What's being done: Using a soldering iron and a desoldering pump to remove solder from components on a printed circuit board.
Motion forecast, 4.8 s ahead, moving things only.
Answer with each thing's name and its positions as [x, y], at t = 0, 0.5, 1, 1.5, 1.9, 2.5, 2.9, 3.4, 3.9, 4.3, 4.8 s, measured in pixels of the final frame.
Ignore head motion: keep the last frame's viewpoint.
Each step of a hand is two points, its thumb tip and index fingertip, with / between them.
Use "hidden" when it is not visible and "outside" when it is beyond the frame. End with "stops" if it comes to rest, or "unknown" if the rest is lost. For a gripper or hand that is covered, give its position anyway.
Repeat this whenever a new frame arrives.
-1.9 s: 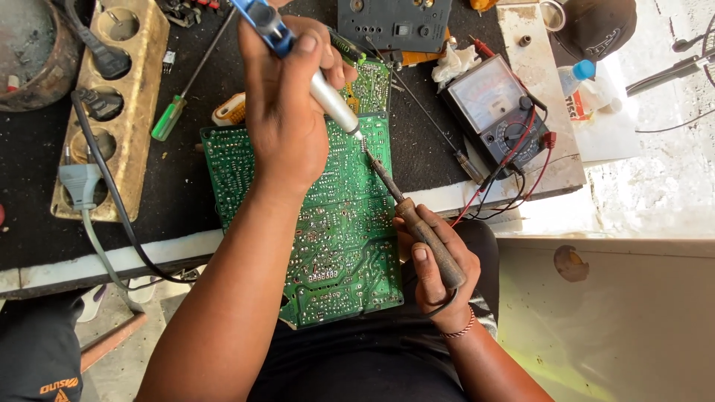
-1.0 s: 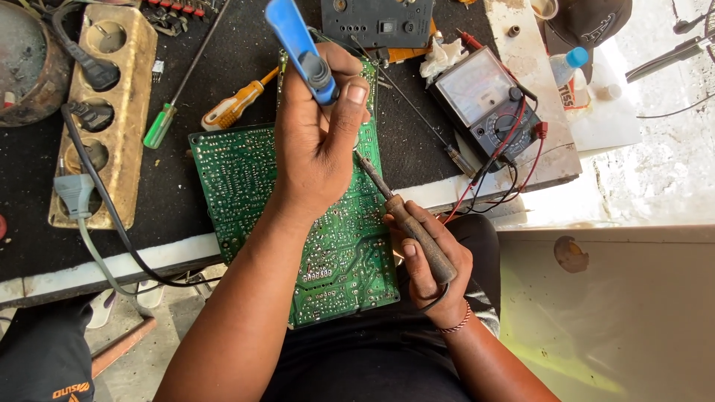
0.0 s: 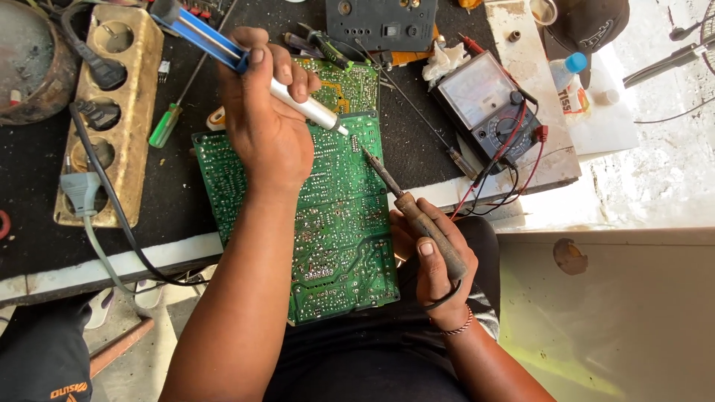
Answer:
blue and silver desoldering pump: [257, 74] [245, 95] [245, 99] [254, 97] [260, 77] [267, 75] [270, 76] [280, 75] [320, 93] [329, 97] [336, 101]
left hand: [263, 58]/[263, 43] [152, 68]/[241, 92] [140, 66]/[234, 109] [222, 67]/[238, 76] [254, 62]/[248, 37] [271, 64]/[256, 23] [282, 67]/[266, 30] [308, 70]/[287, 16] [350, 92]/[345, 44] [357, 99]/[357, 48] [364, 105]/[368, 56]
right hand: [424, 243]/[423, 204] [420, 242]/[419, 203] [417, 243]/[419, 204] [416, 242]/[419, 205] [415, 241]/[416, 203] [410, 240]/[412, 203] stops

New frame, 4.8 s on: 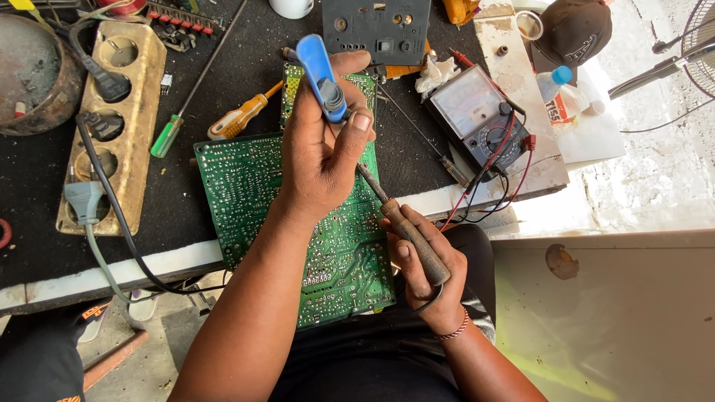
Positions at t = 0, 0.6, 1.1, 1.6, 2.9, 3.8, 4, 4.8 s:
blue and silver desoldering pump: [334, 109] [313, 87] [261, 100] [268, 105] [272, 89] [302, 93] [304, 98] [325, 111]
wooden-handled soldering iron: [399, 220] [401, 219] [414, 215] [410, 215] [404, 213] stops
left hand: [361, 113]/[364, 68] [338, 89]/[338, 46] [188, 72]/[258, 102] [230, 74]/[258, 105] [252, 75]/[267, 52] [327, 87]/[316, 39] [331, 90]/[320, 43] [351, 112]/[345, 55]
right hand: [402, 245]/[405, 208] [405, 244]/[405, 207] [421, 239]/[419, 202] [418, 239]/[415, 202] [411, 237]/[410, 202] stops

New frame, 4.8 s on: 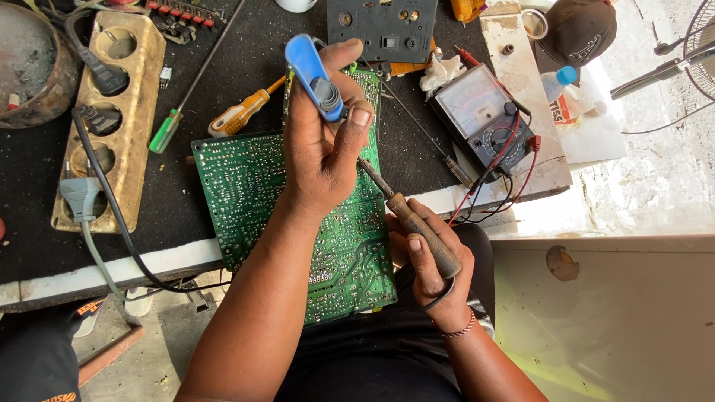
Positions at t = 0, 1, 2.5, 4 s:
blue and silver desoldering pump: [331, 108] [329, 110] [251, 107] [274, 86]
left hand: [358, 110]/[353, 51] [357, 111]/[353, 54] [147, 93]/[251, 123] [254, 69]/[269, 46]

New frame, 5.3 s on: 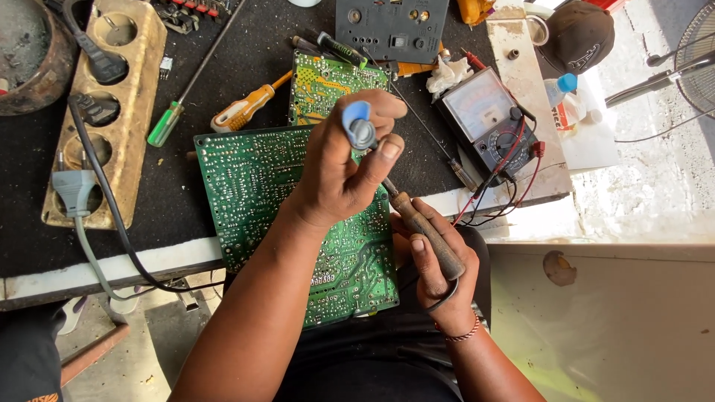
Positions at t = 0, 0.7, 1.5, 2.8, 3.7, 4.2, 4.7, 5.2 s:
blue and silver desoldering pump: [361, 134] [259, 104] [279, 100] [278, 73] [276, 72] [276, 71] [278, 69] [282, 69]
wooden-handled soldering iron: [410, 213] [425, 212] [417, 210] [416, 212] [413, 212] [407, 212] stops
left hand: [393, 143]/[395, 118] [150, 94]/[259, 124] [243, 68]/[271, 102] [281, 62]/[267, 23] [281, 62]/[264, 20] [283, 61]/[264, 20] [287, 60]/[268, 15] [306, 58]/[291, 18]
right hand: [417, 238]/[416, 202] [437, 243]/[434, 200] [427, 240]/[427, 198] [423, 239]/[422, 202] [421, 236]/[421, 199] [412, 238]/[414, 202] stops

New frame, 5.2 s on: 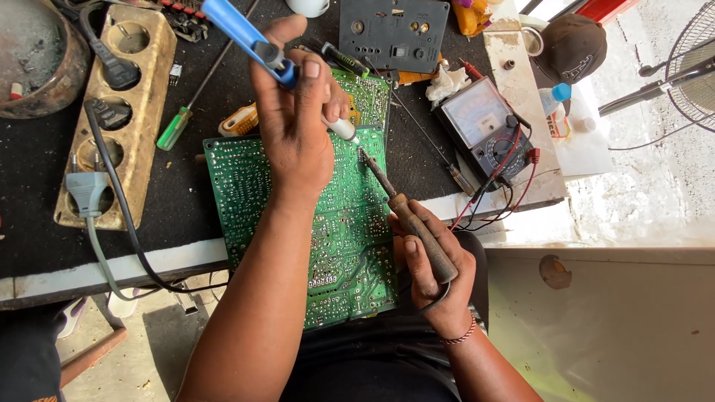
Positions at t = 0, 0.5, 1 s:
blue and silver desoldering pump: [293, 78] [329, 94] [311, 89]
left hand: [316, 67]/[302, 31] [354, 92]/[357, 55] [337, 85]/[334, 51]

